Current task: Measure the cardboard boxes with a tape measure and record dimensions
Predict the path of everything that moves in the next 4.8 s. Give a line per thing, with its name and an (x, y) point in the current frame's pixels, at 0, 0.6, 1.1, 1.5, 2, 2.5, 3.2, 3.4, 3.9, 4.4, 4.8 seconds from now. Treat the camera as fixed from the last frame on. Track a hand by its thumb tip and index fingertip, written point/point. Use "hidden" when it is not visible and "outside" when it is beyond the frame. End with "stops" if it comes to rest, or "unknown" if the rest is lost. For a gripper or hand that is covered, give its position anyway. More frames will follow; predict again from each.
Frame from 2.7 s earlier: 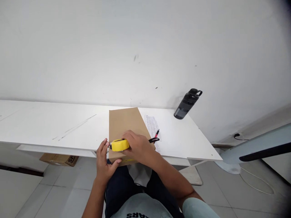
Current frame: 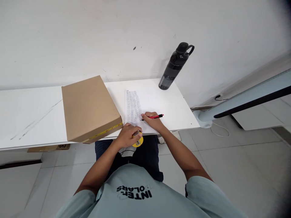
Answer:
yellow tape measure: (138, 140) (137, 140) (138, 140) (138, 140) (138, 141) (137, 141) (137, 140) (139, 137) (107, 164) (107, 158) (131, 111)
red and black pen: (153, 117) (153, 117) (153, 117) (154, 116) (153, 117) (153, 118) (155, 118) (150, 119) (111, 130) stops
left hand: (142, 134)/(141, 133) (141, 134)/(141, 133) (141, 134)/(141, 134) (141, 134)/(141, 134) (141, 134)/(141, 134) (140, 134)/(140, 134) (140, 133)/(140, 132) (137, 132)/(137, 129) (95, 169)/(97, 162) (96, 170)/(95, 168) (43, 148)/(35, 146)
right hand: (141, 114)/(149, 120) (141, 114)/(148, 121) (142, 114)/(148, 120) (143, 113)/(149, 119) (143, 114)/(148, 120) (144, 113)/(146, 120) (147, 110)/(145, 115) (144, 111)/(143, 110) (131, 135)/(127, 125) (101, 165)/(104, 152) (128, 117)/(136, 104)

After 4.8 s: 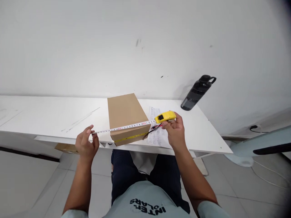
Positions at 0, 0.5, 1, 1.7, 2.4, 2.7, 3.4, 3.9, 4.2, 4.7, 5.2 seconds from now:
brown cardboard box with yellow tape: (127, 119) (127, 119) (127, 119) (127, 119) (126, 117) (125, 120) (116, 123) (126, 123) (132, 121) stops
yellow tape measure: (165, 117) (155, 112) (155, 113) (153, 143) (169, 141) (170, 140) (172, 135) (161, 131) (161, 148) (175, 136) (170, 128)
left hand: (95, 134)/(93, 130) (111, 137)/(113, 125) (115, 134)/(114, 126) (150, 156)/(145, 152) (151, 122)/(148, 116) (132, 137)/(137, 131) (92, 138)/(97, 133) (119, 141)/(121, 136) (150, 159)/(148, 152) (80, 131)/(78, 128) (96, 126)/(98, 123)
right hand: (162, 121)/(168, 113) (154, 116)/(158, 107) (154, 116)/(157, 107) (153, 149)/(153, 140) (172, 141)/(167, 142) (173, 141)/(169, 141) (175, 137)/(169, 135) (158, 134)/(162, 128) (160, 154)/(162, 144) (170, 139)/(176, 132) (166, 131)/(171, 122)

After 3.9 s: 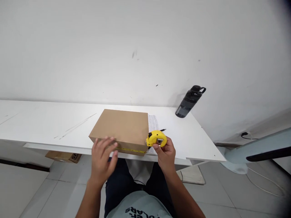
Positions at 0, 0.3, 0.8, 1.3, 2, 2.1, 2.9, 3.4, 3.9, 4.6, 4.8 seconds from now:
brown cardboard box with yellow tape: (121, 131) (128, 129) (128, 129) (128, 129) (128, 129) (128, 129) (128, 129) (125, 130) (132, 132) (129, 123) (129, 123)
yellow tape measure: (157, 139) (156, 157) (170, 145) (165, 136) (165, 134) (167, 135) (158, 165) (149, 169) (135, 195) (146, 156) (141, 158)
left hand: (114, 149)/(117, 144) (145, 169)/(143, 162) (75, 139)/(73, 135) (91, 133)/(94, 130) (96, 137)/(92, 135) (94, 140)/(92, 138) (127, 166)/(119, 156) (106, 147)/(101, 140) unknown
right hand: (153, 143)/(157, 136) (155, 164)/(157, 152) (165, 148)/(171, 141) (161, 140)/(166, 130) (162, 138)/(166, 130) (165, 139)/(168, 132) (159, 169)/(162, 146) (149, 170)/(146, 152) (136, 202)/(126, 155) (149, 162)/(147, 149) (144, 163)/(143, 149)

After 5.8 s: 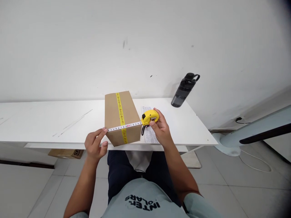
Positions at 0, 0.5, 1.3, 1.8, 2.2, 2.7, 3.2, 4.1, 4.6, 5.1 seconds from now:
yellow tape measure: (150, 117) (151, 117) (156, 128) (149, 161) (152, 155) (152, 141) (149, 135) stops
red and black pen: (155, 120) (155, 120) (155, 120) (155, 120) (157, 121) (180, 128) (172, 125) (168, 122) stops
sheet of paper with handwriting: (154, 127) (154, 127) (154, 127) (154, 127) (154, 127) (162, 123) (160, 119) stops
left hand: (105, 140)/(106, 130) (107, 135)/(108, 128) (118, 151)/(120, 152) (154, 176)/(149, 150) (156, 156)/(157, 149) (157, 146)/(155, 138) (153, 138)/(151, 132) stops
right hand: (152, 121)/(153, 108) (151, 121)/(153, 108) (158, 131)/(156, 121) (153, 160)/(149, 161) (162, 120)/(160, 117) (166, 121)/(163, 126) (160, 118)/(158, 120) (158, 122)/(161, 127) stops

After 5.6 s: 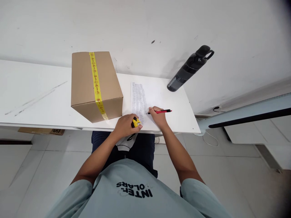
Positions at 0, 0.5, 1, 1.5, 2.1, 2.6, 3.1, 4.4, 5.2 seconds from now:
yellow tape measure: (136, 122) (136, 122) (136, 122) (136, 123) (134, 123) (126, 143) (131, 120) (128, 87) (139, 130)
red and black pen: (161, 111) (161, 111) (161, 111) (162, 114) (144, 106) (146, 131) stops
sheet of paper with handwriting: (147, 105) (147, 105) (147, 105) (147, 105) (147, 107) (147, 127) stops
left hand: (139, 126)/(138, 119) (139, 126)/(138, 119) (139, 126)/(138, 119) (138, 128)/(137, 119) (137, 127)/(135, 120) (129, 157)/(125, 135) (61, 135)/(61, 130) (73, 112)/(70, 101) (121, 109)/(116, 95)
right hand: (149, 107)/(152, 114) (150, 108)/(152, 114) (150, 107)/(153, 114) (153, 105)/(151, 109) (151, 106)/(151, 100) (129, 147)/(121, 140) (124, 126)/(130, 118) (125, 94)/(129, 89) (136, 134)/(138, 129)

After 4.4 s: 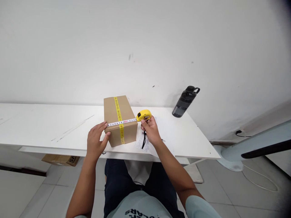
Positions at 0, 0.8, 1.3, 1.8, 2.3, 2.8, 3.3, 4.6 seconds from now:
brown cardboard box with yellow tape: (120, 120) (120, 118) (114, 122) (116, 127) (124, 126) stops
yellow tape measure: (144, 115) (155, 148) (158, 145) (171, 132) (150, 143) (162, 116) (161, 115) (164, 119)
left hand: (108, 133)/(108, 125) (139, 130)/(135, 121) (120, 133)/(120, 129) (91, 135)/(94, 130) (142, 158)/(144, 154) (82, 137)/(76, 134) (99, 141)/(96, 133) (98, 144)/(99, 138)
right hand: (141, 119)/(144, 116) (153, 151)/(154, 149) (158, 141)/(156, 143) (170, 128)/(170, 131) (151, 147)/(148, 140) (161, 121)/(162, 112) (160, 115)/(161, 107) (163, 123)/(166, 115)

